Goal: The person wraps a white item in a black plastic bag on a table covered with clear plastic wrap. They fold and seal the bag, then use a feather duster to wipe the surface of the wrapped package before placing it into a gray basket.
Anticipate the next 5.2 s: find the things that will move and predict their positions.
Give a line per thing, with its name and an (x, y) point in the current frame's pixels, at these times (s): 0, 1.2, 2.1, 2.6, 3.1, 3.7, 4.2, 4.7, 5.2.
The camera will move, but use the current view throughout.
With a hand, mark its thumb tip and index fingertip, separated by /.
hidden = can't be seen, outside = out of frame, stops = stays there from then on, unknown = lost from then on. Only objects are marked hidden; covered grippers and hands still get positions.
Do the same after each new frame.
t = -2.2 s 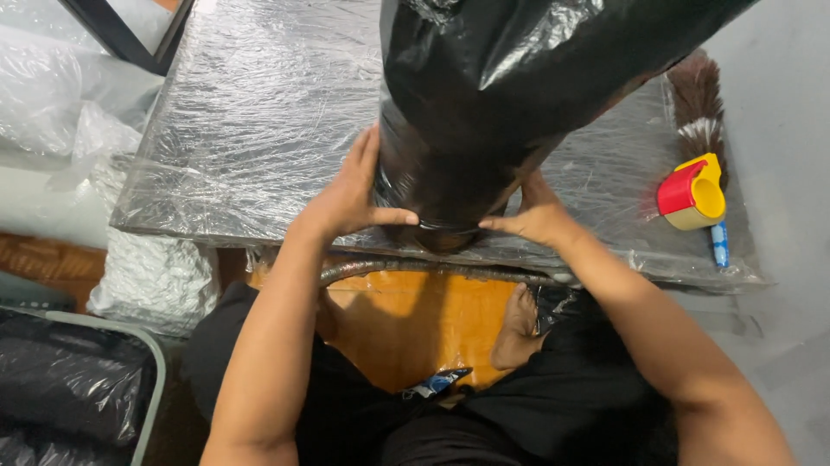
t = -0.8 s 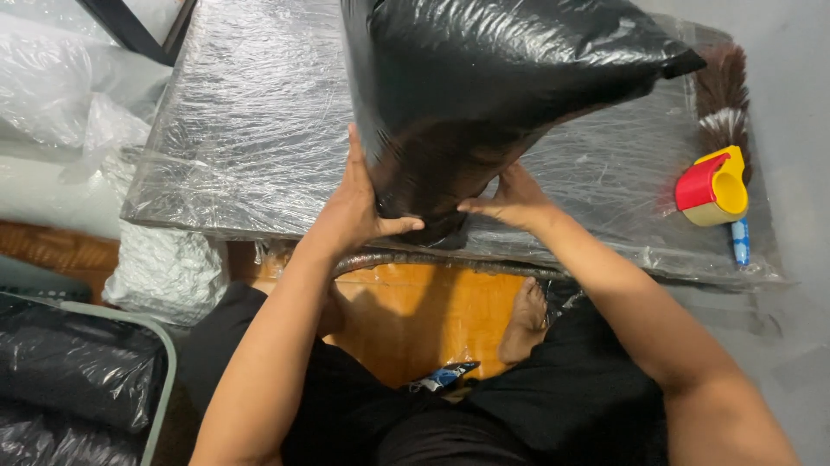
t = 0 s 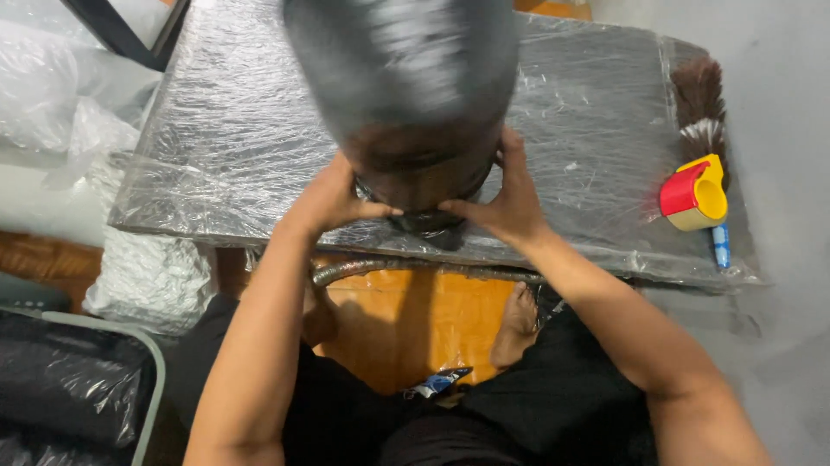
black plastic-wrapped package: (412, 110) (430, 107) (426, 108) (446, 132) (451, 130) (457, 133) (456, 137) (458, 140) (466, 142)
left hand: (401, 216)/(370, 161) (411, 152)/(342, 104) (425, 185)/(338, 103) (408, 143)/(384, 125) (463, 171)/(443, 130) (467, 168)/(444, 123) (465, 174)/(442, 141) (460, 167)/(418, 125) (453, 161)/(408, 124)
right hand: (441, 210)/(496, 124) (503, 136)/(509, 109) (473, 158)/(494, 119) (494, 176)/(517, 119) (512, 141)/(512, 127) (518, 143)/(519, 140) (467, 196)/(490, 137) (498, 166)/(508, 126) (490, 164)/(524, 133)

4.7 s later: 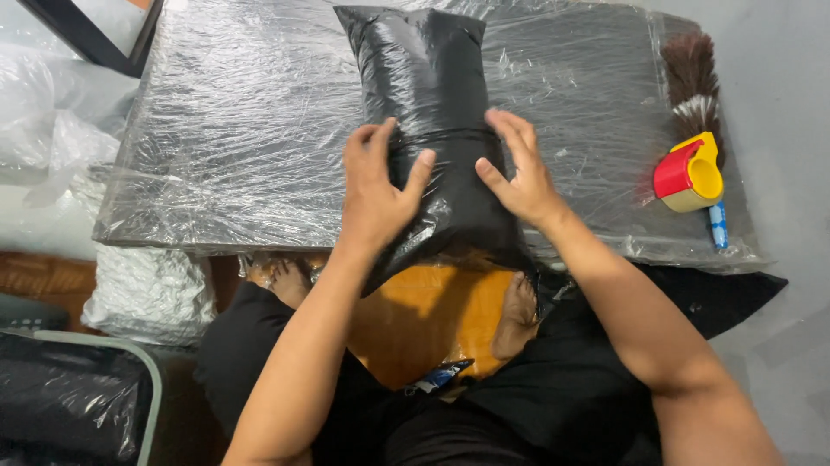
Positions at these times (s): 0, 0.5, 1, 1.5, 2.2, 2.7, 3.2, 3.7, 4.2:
black plastic-wrapped package: (434, 136) (443, 137) (452, 140) (452, 142) (448, 140) (453, 140) (476, 140) (468, 127) (468, 136)
brown feather duster with blue handle: (696, 122) (696, 122) (696, 122) (696, 122) (696, 122) (696, 122) (696, 122) (697, 118) (717, 125)
left hand: (436, 165)/(391, 123) (430, 158)/(383, 122) (442, 158)/(398, 139) (431, 160)/(417, 137) (390, 142)/(386, 128) (393, 143)/(392, 120) (490, 184)/(482, 135) (500, 204)/(490, 150) (519, 235)/(524, 184)
right hand: (478, 160)/(487, 117) (469, 159)/(503, 123) (480, 159)/(506, 139) (475, 164)/(494, 132) (492, 194)/(510, 132) (481, 192)/(508, 149) (499, 189)/(515, 164) (726, 201)/(752, 181) (732, 210)/(745, 208)

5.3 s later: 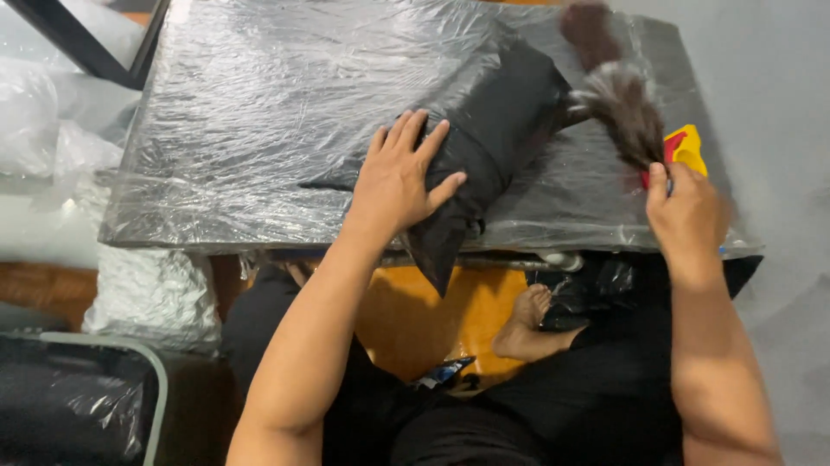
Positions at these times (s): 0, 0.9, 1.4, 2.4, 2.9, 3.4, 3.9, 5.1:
black plastic-wrapped package: (456, 142) (455, 96) (437, 94) (428, 94) (425, 99) (424, 97) (419, 92) (464, 134)
brown feather duster with blue handle: (622, 104) (476, 140) (538, 103) (493, 62) (443, 74) (468, 62) (532, 63) (427, 170)
left hand: (461, 175)/(444, 121) (395, 145)/(356, 101) (379, 119)/(346, 98) (423, 136)/(417, 116) (423, 139)/(417, 121) (425, 136)/(436, 115) (427, 132)/(407, 85) (448, 212)/(390, 149)
right hand: (649, 172)/(657, 185) (553, 206)/(558, 207) (530, 204)/(533, 210) (452, 125)/(471, 130) (451, 137)/(456, 125) (445, 128)/(460, 117) (535, 130)/(544, 121) (531, 231)/(539, 229)

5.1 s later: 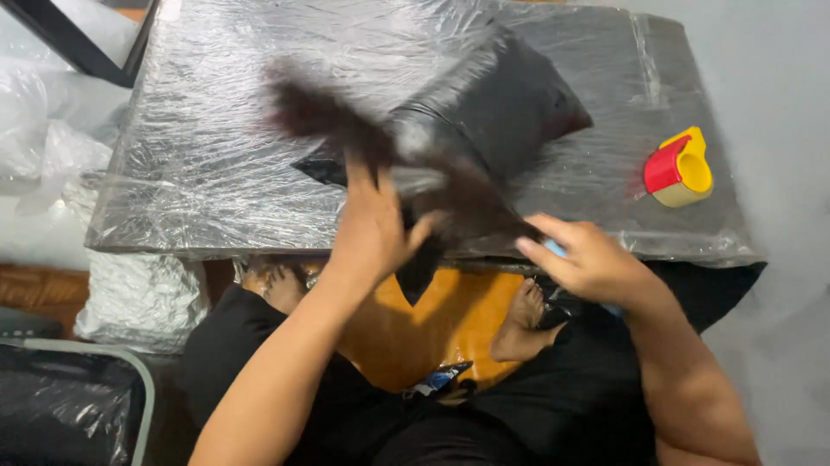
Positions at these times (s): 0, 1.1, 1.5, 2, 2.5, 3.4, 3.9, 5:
black plastic-wrapped package: (460, 136) (454, 96) (459, 116) (460, 139) (481, 149) stops
brown feather duster with blue handle: (421, 175) (583, 57) (625, 55) (618, 105) (456, 180) (610, 87) (607, 86) (452, 194)
left hand: (444, 217)/(383, 152) (403, 148)/(367, 127) (413, 200)/(366, 126) (404, 200)/(372, 160) (407, 178)/(381, 155) (435, 171)/(409, 150) (454, 200)/(411, 144) (437, 226)/(397, 140)
right hand: (531, 236)/(539, 235) (524, 119)/(529, 125) (594, 129)/(607, 130) (584, 216)/(592, 217) (557, 254)/(547, 209) (603, 169)/(605, 152) (603, 173)/(605, 159) (540, 282)/(535, 239)

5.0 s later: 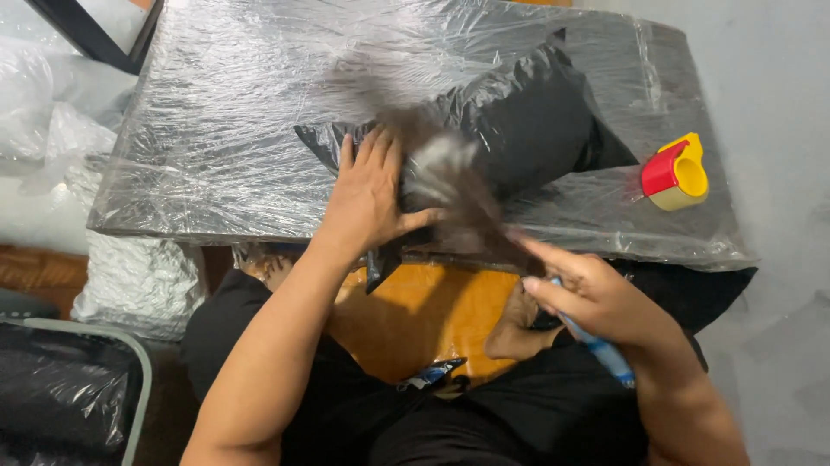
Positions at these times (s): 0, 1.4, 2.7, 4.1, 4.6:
black plastic-wrapped package: (482, 142) (484, 111) (494, 114) (489, 142) (493, 144)
brown feather duster with blue handle: (454, 188) (564, 102) (527, 161) (571, 137) (593, 130)
left hand: (438, 220)/(402, 133) (481, 128)/(423, 88) (457, 160)/(439, 136) (468, 195)/(456, 130) (471, 197)/(463, 142)
right hand: (537, 276)/(533, 235) (552, 190)/(550, 183) (590, 251)/(588, 218) (600, 232)/(605, 199) (599, 238)/(609, 202)

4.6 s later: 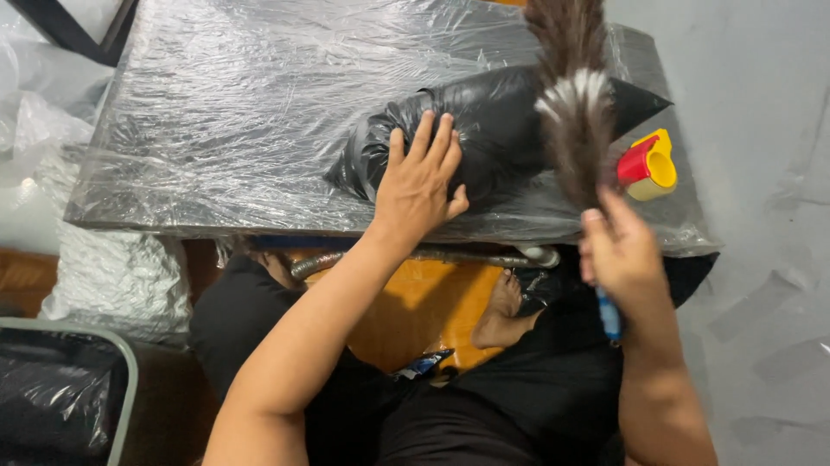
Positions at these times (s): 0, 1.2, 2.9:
black plastic-wrapped package: (482, 136) (509, 140) (235, 229)
brown feather duster with blue handle: (576, 123) (686, 162) hidden
left hand: (462, 188)/(454, 134) (469, 150)/(452, 114) (81, 229)/(97, 177)
right hand: (583, 223)/(590, 191) (684, 202)/(707, 189) unknown

